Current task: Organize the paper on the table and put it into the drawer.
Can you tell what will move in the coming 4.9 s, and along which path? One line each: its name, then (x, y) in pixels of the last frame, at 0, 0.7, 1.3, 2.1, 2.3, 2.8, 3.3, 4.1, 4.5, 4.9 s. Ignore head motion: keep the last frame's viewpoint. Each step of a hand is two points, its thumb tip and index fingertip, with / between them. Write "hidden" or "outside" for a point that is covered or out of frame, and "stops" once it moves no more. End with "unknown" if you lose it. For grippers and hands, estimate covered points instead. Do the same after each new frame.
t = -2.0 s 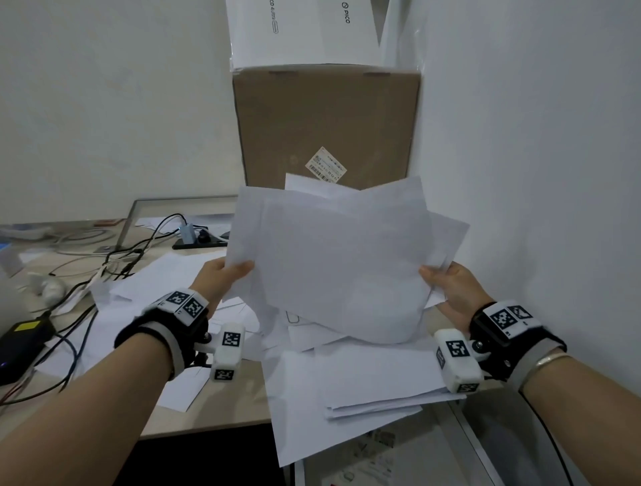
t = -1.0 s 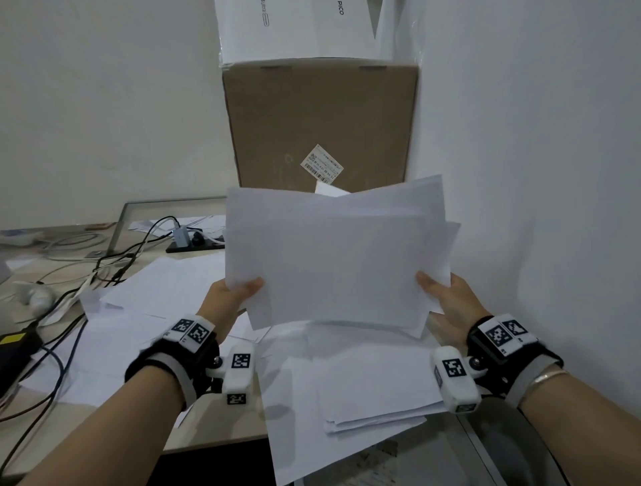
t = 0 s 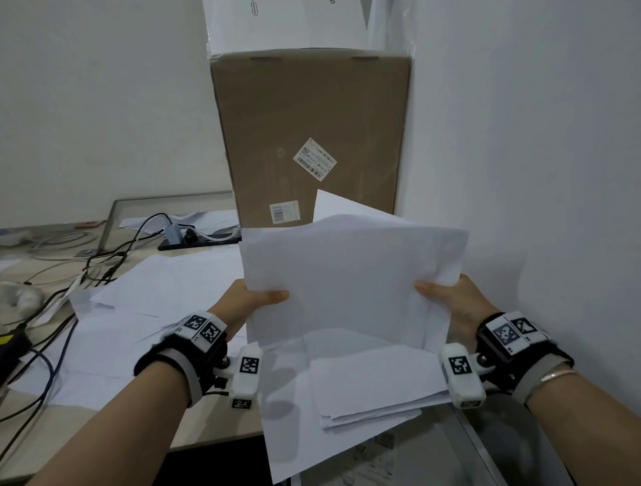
bunch of white paper sheets: (351, 284) (351, 276) (349, 299) (347, 302) (346, 302) (383, 272) (368, 341) (366, 340) (380, 345) (380, 347)
stack of white paper: (375, 376) (375, 376) (375, 376) (375, 376) (375, 376) (375, 376) (375, 376) (379, 402) (392, 408) (392, 412)
left hand: (290, 298)/(288, 279) (271, 299)/(270, 269) (276, 307)/(278, 279) (295, 308)/(294, 284) (300, 309)/(292, 289) (278, 294)/(274, 292) (312, 349)/(315, 350) (317, 356)/(316, 359) (336, 358)/(333, 357) (334, 370)/(334, 369)
right hand: (411, 281)/(408, 273) (434, 274)/(422, 251) (427, 288)/(415, 276) (419, 294)/(404, 276) (404, 292)/(401, 278) (439, 297)/(430, 287) (398, 370)/(403, 383) (430, 365)/(428, 366) (456, 375)/(454, 376) (456, 382)/(456, 389)

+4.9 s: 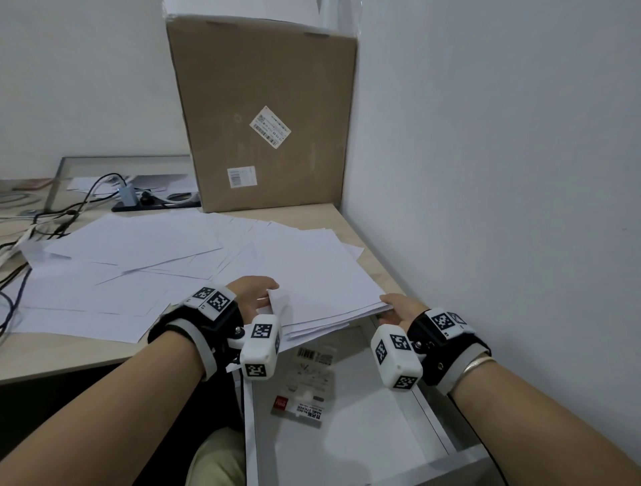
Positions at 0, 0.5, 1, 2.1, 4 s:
bunch of white paper sheets: (319, 276) (329, 277) (330, 273) (309, 244) (344, 212)
stack of white paper: (325, 322) (344, 317) (334, 300) (306, 224) (336, 205)
left hand: (280, 293)/(281, 293) (297, 292)/(297, 293) (267, 262)/(271, 261) (258, 233)/(255, 208) (218, 267)/(225, 264)
right hand: (376, 301)/(376, 306) (375, 298)/(378, 304) (359, 294)/(359, 295) (353, 246)/(352, 236) (339, 227)/(332, 231)

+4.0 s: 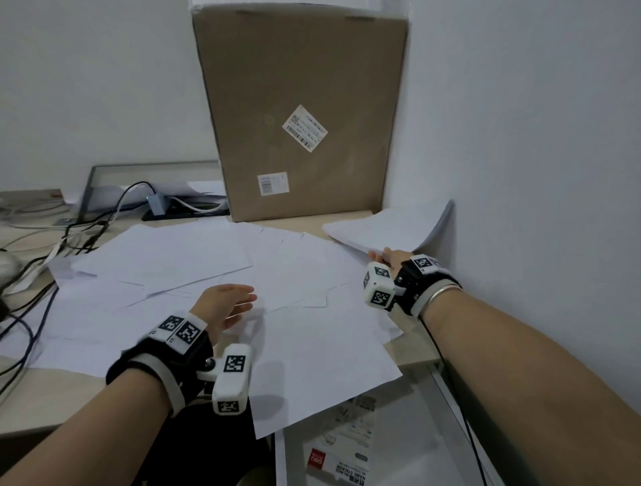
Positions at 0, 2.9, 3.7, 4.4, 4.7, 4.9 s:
bunch of white paper sheets: (391, 228) (380, 242) stops
fanned bunch of white paper sheets: (311, 273) (300, 284) (301, 293) (287, 287) (293, 285) (296, 278)
left hand: (247, 296)/(255, 293) (242, 272)/(242, 274) (235, 297)/(200, 284) (232, 303)/(225, 283) (257, 289)/(247, 266) (262, 286)/(245, 263)
right hand: (386, 248)/(376, 251) (329, 287)/(328, 293) (332, 297)/(330, 297) (339, 295)/(328, 298) (322, 283)/(319, 291) (327, 289)/(334, 280)

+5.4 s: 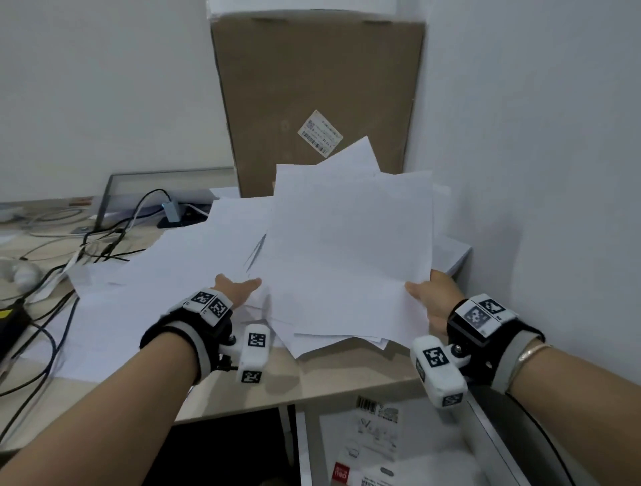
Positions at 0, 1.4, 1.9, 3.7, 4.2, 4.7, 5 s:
fanned bunch of white paper sheets: (346, 251) (347, 215) (334, 225) (315, 276) (250, 269) (321, 269) (314, 289)
left hand: (259, 278)/(217, 278) (291, 219)/(284, 215) (288, 225)/(282, 209) unknown
right hand: (405, 288)/(400, 281) (387, 232)/(397, 234) (371, 237)/(378, 236) (380, 305)/(373, 306) (443, 271)/(436, 267) (410, 284)/(402, 282) (391, 317)/(383, 312)

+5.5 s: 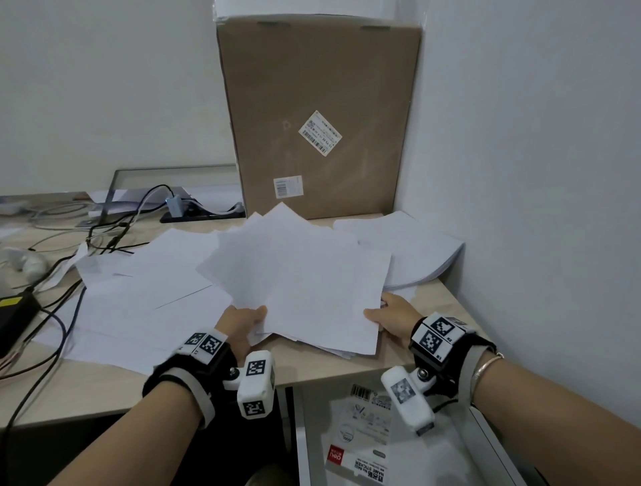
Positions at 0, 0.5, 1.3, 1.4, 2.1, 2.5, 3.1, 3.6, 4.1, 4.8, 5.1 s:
fanned bunch of white paper sheets: (302, 281) (309, 269) (325, 277) (330, 276) (339, 283) (334, 295) (334, 296) (337, 297) (340, 299) (331, 297) (333, 280)
loose white paper sheet: hidden hidden (196, 260) (196, 260) (227, 246) (324, 290) (332, 291) (337, 290) (340, 292) hidden hidden
loose white paper sheet: hidden hidden hidden hidden hidden (209, 263) (209, 263) (232, 258) (248, 238) (315, 288) (326, 276)
left hand: (265, 313)/(261, 310) (267, 307)/(271, 298) (235, 273)/(215, 266) (240, 273)/(224, 270) (162, 262)/(166, 261) (265, 296)/(266, 297) (257, 312)/(216, 300) (191, 279)/(194, 273) (224, 278)/(222, 281) (343, 330)/(344, 360) (265, 281)/(246, 275)
right hand: (364, 310)/(361, 304) (362, 311)/(358, 301) (380, 311)/(377, 301) (380, 312)/(377, 301) (379, 312)/(374, 305) (383, 291)/(370, 306) (373, 320)/(369, 315) (373, 319)/(370, 310) (376, 316)/(371, 310) (373, 311)/(370, 314) (375, 317)/(373, 306)

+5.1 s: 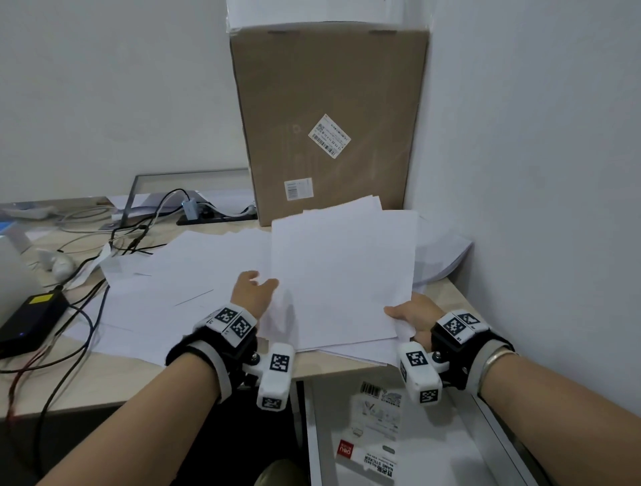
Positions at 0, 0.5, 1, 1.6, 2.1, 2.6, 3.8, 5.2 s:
fanned bunch of white paper sheets: (343, 279) (325, 213) (330, 230) (331, 234) (330, 241) (327, 236) (402, 246) (398, 252)
loose white paper sheet: (335, 276) (308, 210) hidden hidden hidden hidden hidden hidden
left hand: (276, 279)/(258, 274) (278, 233)/(279, 225) (295, 212)/(294, 200) (305, 213)/(304, 201) (310, 246)/(304, 237) (313, 286)/(304, 279) (307, 290)/(314, 288) (256, 298)/(236, 289)
right hand: (384, 315)/(382, 304) (377, 262)/(374, 248) (363, 223)/(365, 222) (358, 236)/(359, 227) (354, 261)/(353, 253) (355, 307)/(354, 294) (441, 251)/(449, 245) (322, 318)/(331, 295)

